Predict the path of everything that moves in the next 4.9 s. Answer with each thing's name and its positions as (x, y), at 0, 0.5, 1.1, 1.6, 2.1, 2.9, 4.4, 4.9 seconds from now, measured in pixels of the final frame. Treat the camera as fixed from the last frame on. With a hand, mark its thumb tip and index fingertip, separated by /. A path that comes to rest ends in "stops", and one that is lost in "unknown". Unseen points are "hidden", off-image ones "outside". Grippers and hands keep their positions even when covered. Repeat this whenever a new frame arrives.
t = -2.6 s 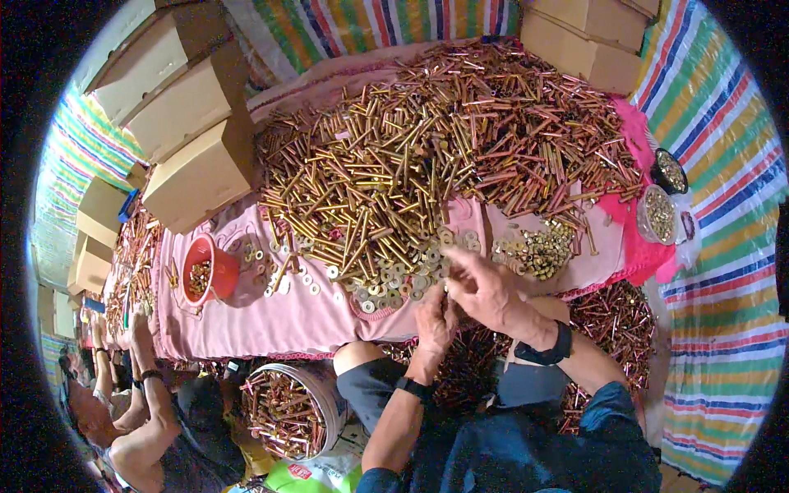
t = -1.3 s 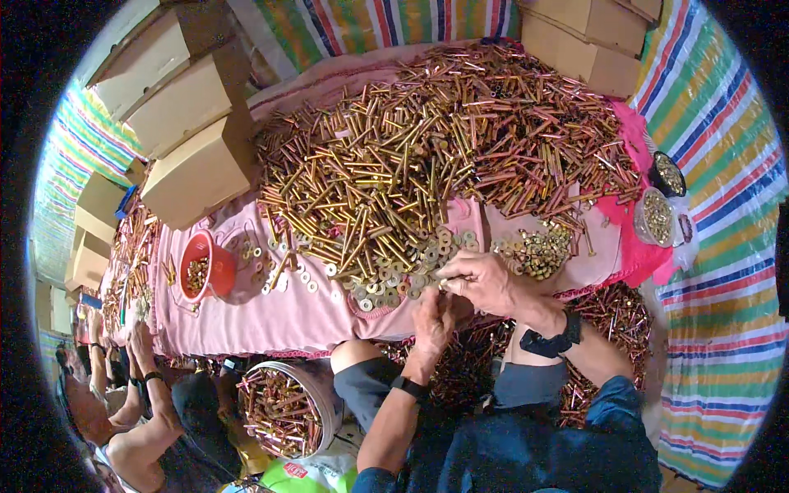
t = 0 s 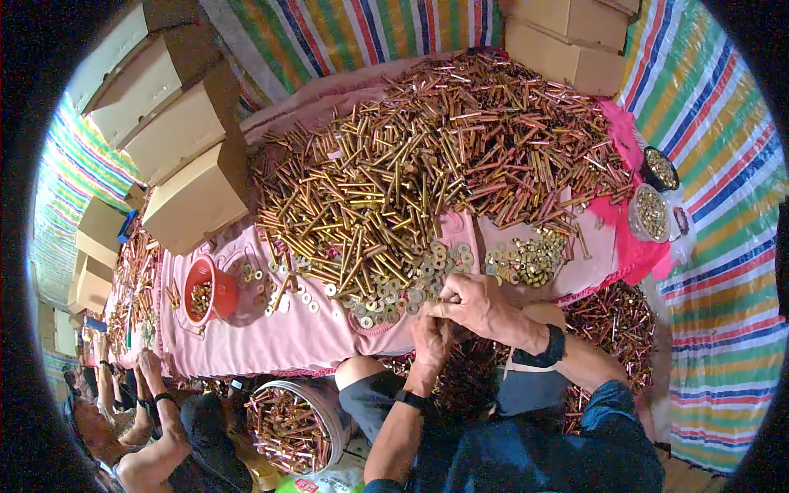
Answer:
gold anchor bolt: hidden hidden (442, 225) (444, 302) (436, 308) (446, 302) stops
flat metal washer: hidden hidden hidden hidden (435, 235) (447, 292) hidden hidden
metal expansion sleeve: hidden hidden hidden hidden hidden hidden (472, 257) (445, 295)
left hand: (445, 314)/(442, 310) (453, 313)/(447, 303) (462, 318)/(461, 305) (450, 323)/(452, 302) (447, 305)/(445, 302) (449, 308)/(446, 305) (452, 305)/(448, 305) (449, 308)/(440, 287)
right hand: (438, 309)/(442, 292) (444, 270)/(454, 269) (444, 235)/(453, 243) (454, 301)/(466, 310) (443, 236)/(445, 232) (450, 289)/(459, 295) (464, 288)/(465, 253) (453, 304)/(439, 273)

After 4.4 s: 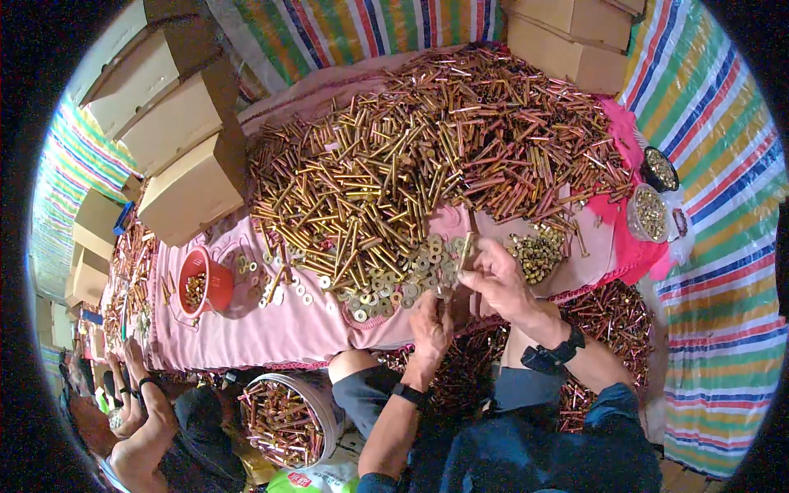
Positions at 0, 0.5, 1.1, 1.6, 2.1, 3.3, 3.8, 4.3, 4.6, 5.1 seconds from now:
gold anchor bolt: (441, 297) (437, 294) (435, 298) (436, 300) (437, 298) (437, 296) (434, 299) (452, 307) (466, 322) hidden
metal expansion sleeve: (465, 253) (437, 290) hidden hidden hidden hidden hidden hidden hidden hidden
small hex nut: hidden hidden hidden (449, 271) (435, 291) hidden hidden hidden hidden hidden
left hand: (445, 300)/(441, 300) (442, 304)/(433, 282) (442, 299)/(436, 293) (438, 314)/(435, 290) (440, 314)/(436, 286) (435, 310)/(431, 295) (435, 311)/(432, 297) (452, 310)/(449, 301) (463, 317)/(454, 306) (406, 285)/(403, 278)
right hand: (457, 283)/(458, 248) (445, 300)/(431, 268) (487, 263)/(487, 253) (457, 272)/(452, 266) (441, 291)/(440, 279) (431, 302)/(439, 288) (432, 303)/(441, 292) (488, 271)/(497, 270) (509, 258)/(512, 256) (492, 263)/(494, 262)

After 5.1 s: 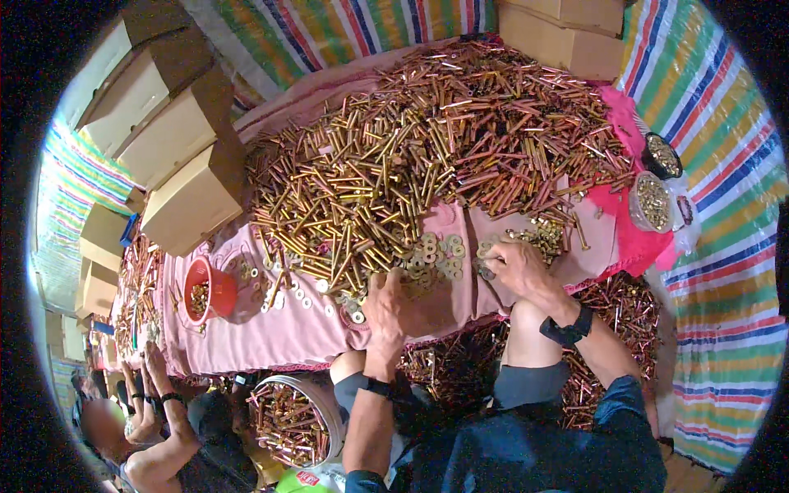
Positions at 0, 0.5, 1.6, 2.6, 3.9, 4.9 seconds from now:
gold anchor bolt: hidden (379, 274) (448, 293) (450, 291) (437, 297) (443, 289)
flat metal washer: hidden (483, 262) (448, 279) hidden hidden hidden
metal expansion sleeve: hidden hidden hidden (483, 244) (437, 301) hidden
left hand: (403, 285)/(399, 278) (387, 276)/(377, 275) (448, 300)/(447, 293) (454, 294)/(445, 280) (449, 298)/(447, 287) (447, 303)/(444, 294)
right hand: (489, 260)/(491, 259) (484, 274)/(483, 261) (450, 276)/(452, 282) (484, 236)/(482, 222) (464, 283)/(457, 275) (450, 284)/(439, 275)

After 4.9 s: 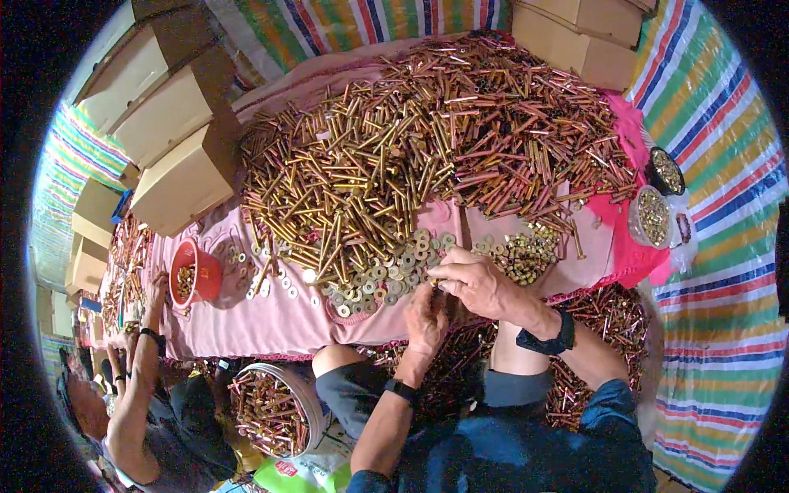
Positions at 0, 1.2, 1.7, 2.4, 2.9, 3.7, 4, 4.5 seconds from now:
gold anchor bolt: (435, 287) (435, 289) (435, 293) (434, 290) (434, 293) (444, 314) hidden hidden
gold anchor bolt: hidden hidden hidden hidden hidden hidden (398, 217) (432, 297)
left hand: (439, 302)/(435, 292) (442, 301)/(441, 293) (442, 300)/(440, 293) (440, 300)/(437, 292) (441, 302)/(437, 292) (449, 322)/(450, 296) (447, 329)/(456, 310) (426, 287)/(434, 287)
right hand: (443, 284)/(433, 273) (435, 293)/(437, 281) (433, 292)/(438, 281) (431, 296)/(431, 279) (430, 296)/(432, 283) (412, 236)/(426, 234) (398, 222)/(410, 219) (448, 304)/(452, 301)

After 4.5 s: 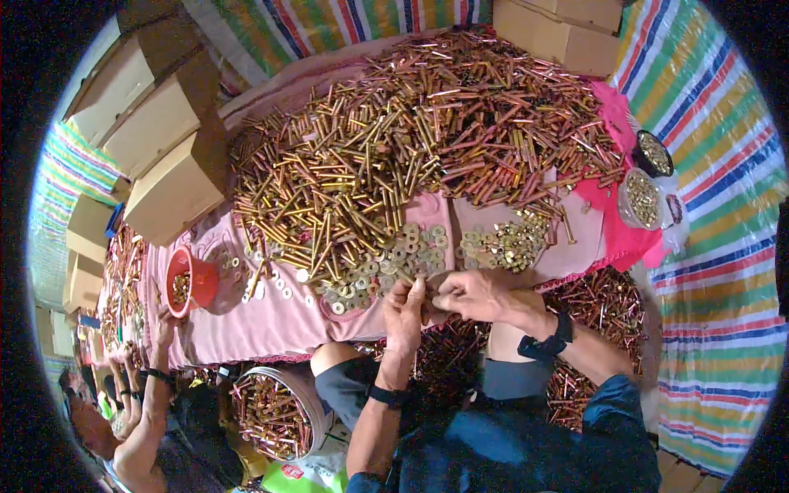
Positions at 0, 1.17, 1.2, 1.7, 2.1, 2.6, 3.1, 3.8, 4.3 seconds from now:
gold anchor bolt: (425, 290) (420, 276) (418, 276) (422, 276) (422, 276) (427, 279) (417, 275) stops
metal expansion sleeve: hidden hidden hidden (490, 204) (455, 229) (423, 272) hidden hidden hidden
left hand: (418, 279)/(426, 279) (428, 278)/(427, 274) (427, 280)/(426, 273) (429, 279)/(427, 277) (430, 282)/(427, 281) (434, 285)/(430, 275) (429, 274)/(425, 271) (432, 291)/(421, 283) (428, 285)/(422, 283)
right hand: (441, 295)/(445, 292) (492, 213)/(480, 203) (491, 215)/(477, 203) (504, 218)/(485, 203) (467, 210)/(469, 200) (423, 270)/(422, 256) (506, 221)/(507, 218) (493, 225)/(492, 221) (502, 209)/(501, 201)

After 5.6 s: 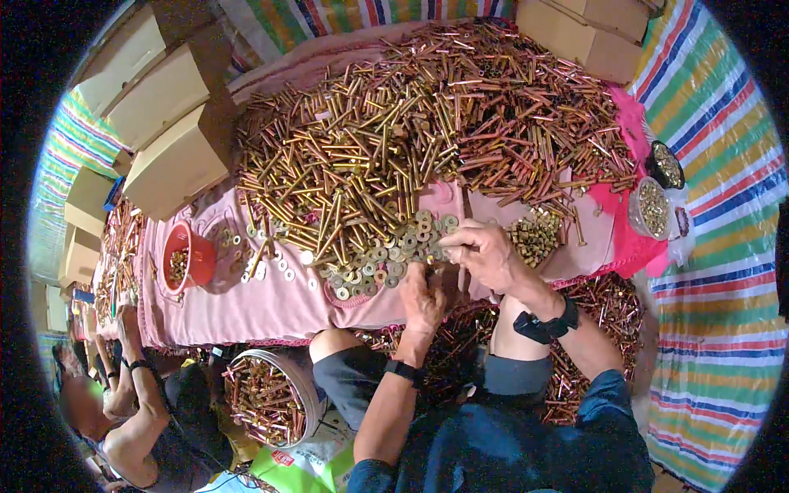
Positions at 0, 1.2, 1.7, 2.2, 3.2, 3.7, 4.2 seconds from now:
gold anchor bolt: (429, 265) (430, 268) (430, 268) (431, 266) (432, 278) (443, 293) hidden
small hex nut: (445, 248) (428, 262) hidden hidden hidden hidden hidden
left hand: (436, 275)/(431, 270) (438, 278)/(434, 271) (439, 277)/(433, 271) (437, 277)/(435, 271) (439, 282)/(434, 275) (455, 297)/(445, 285) (442, 302)/(445, 284)
right hand: (452, 251)/(446, 245) (435, 264)/(439, 251) (434, 267)/(432, 254) (427, 276)/(433, 254) (432, 285)/(448, 272) (397, 220)/(402, 217) (423, 238)/(429, 235)

